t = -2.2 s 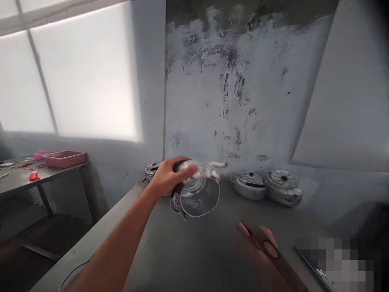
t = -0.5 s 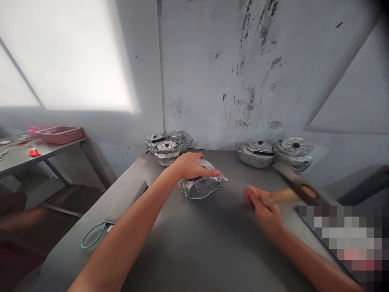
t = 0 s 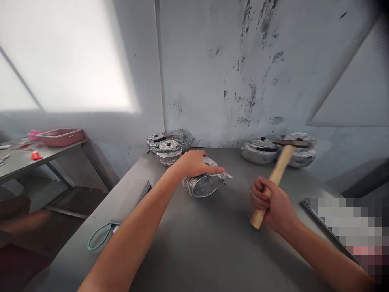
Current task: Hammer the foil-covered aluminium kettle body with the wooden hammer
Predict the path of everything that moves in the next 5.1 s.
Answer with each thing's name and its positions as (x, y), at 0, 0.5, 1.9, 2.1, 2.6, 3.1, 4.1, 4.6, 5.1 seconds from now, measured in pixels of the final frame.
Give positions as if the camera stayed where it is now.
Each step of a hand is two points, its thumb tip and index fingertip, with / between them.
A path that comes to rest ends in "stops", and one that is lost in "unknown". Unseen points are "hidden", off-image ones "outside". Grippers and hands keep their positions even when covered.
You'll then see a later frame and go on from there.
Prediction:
wooden-handled hammer: (273, 182) (267, 167) (242, 202) (236, 213) (244, 232) (250, 224) (233, 223) (259, 237) (305, 214)
right hand: (259, 175)/(262, 189) (256, 177)/(260, 180) (237, 192)/(245, 204) (233, 194)/(241, 207) (235, 197)/(246, 213) (237, 194)/(252, 212) (231, 228)/(255, 246) (244, 195)/(241, 201) (264, 182)/(246, 193)

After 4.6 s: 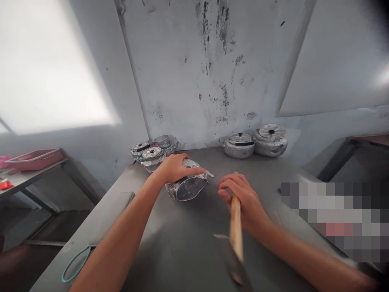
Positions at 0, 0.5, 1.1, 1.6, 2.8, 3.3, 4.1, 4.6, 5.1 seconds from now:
foil-covered aluminium kettle body: (187, 182) (187, 182) (186, 181) (185, 182) (187, 181) (186, 181) (182, 179) (177, 176) (185, 179)
wooden-handled hammer: (236, 229) (270, 198) (242, 192) (218, 192) (247, 219) (230, 190) (221, 186) (227, 192) (221, 197)
left hand: (201, 170)/(191, 161) (201, 171)/(192, 160) (199, 168)/(190, 160) (197, 168)/(191, 163) (200, 169)/(191, 161) (197, 168)/(190, 160) (191, 162)/(186, 162) (181, 154)/(179, 163) (198, 167)/(189, 160)
right hand: (219, 190)/(219, 196) (234, 175)/(221, 187) (228, 177)/(234, 197) (212, 200)/(229, 218) (218, 190)/(222, 203) (218, 187)/(229, 200) (216, 186)/(230, 199) (216, 190)/(235, 203) (216, 196)/(227, 210)

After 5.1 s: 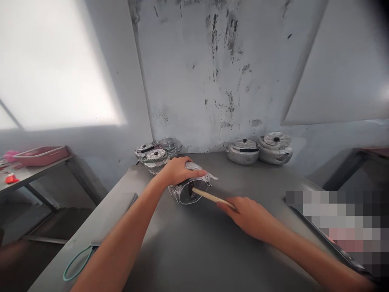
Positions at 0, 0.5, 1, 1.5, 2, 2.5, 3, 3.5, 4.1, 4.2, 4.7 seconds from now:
foil-covered aluminium kettle body: (190, 183) (195, 184) stops
wooden-handled hammer: (225, 204) (228, 218) (228, 215) (222, 213) (219, 219) (217, 217) (218, 218) (219, 218) (221, 222) stops
left hand: (203, 172)/(194, 164) (214, 187)/(202, 167) (213, 182)/(202, 163) (216, 186)/(204, 163) (216, 185)/(205, 164) (216, 186)/(206, 164) (217, 187)/(206, 165) (217, 187)/(206, 165) (215, 184)/(205, 165) stops
right hand: (220, 202)/(231, 217) (216, 210)/(222, 224) (217, 207)/(218, 218) (219, 214)/(209, 198) (217, 218)/(204, 200) (216, 217)/(204, 201) (217, 217)/(208, 199) (218, 219)/(208, 201) (220, 223)/(208, 203) (220, 223)/(210, 211) (219, 215)/(221, 231)

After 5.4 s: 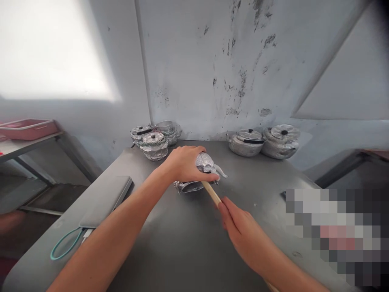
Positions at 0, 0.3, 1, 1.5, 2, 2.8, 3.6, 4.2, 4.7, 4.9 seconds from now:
wooden-handled hammer: (222, 208) (219, 208) (218, 211) (220, 210) (218, 209) (217, 210) (219, 213) (218, 217) stops
left hand: (218, 178)/(207, 154) (219, 178)/(207, 152) (218, 177)/(207, 153) (216, 173)/(205, 152) (217, 174)/(206, 152) (219, 177)/(207, 153) (225, 185)/(211, 158) stops
right hand: (219, 204)/(220, 220) (218, 206)/(217, 220) (215, 207)/(215, 220) (218, 211)/(207, 190) (217, 210)/(206, 191) (217, 208)/(206, 192) (216, 209)/(207, 192) (214, 210)/(203, 192) stops

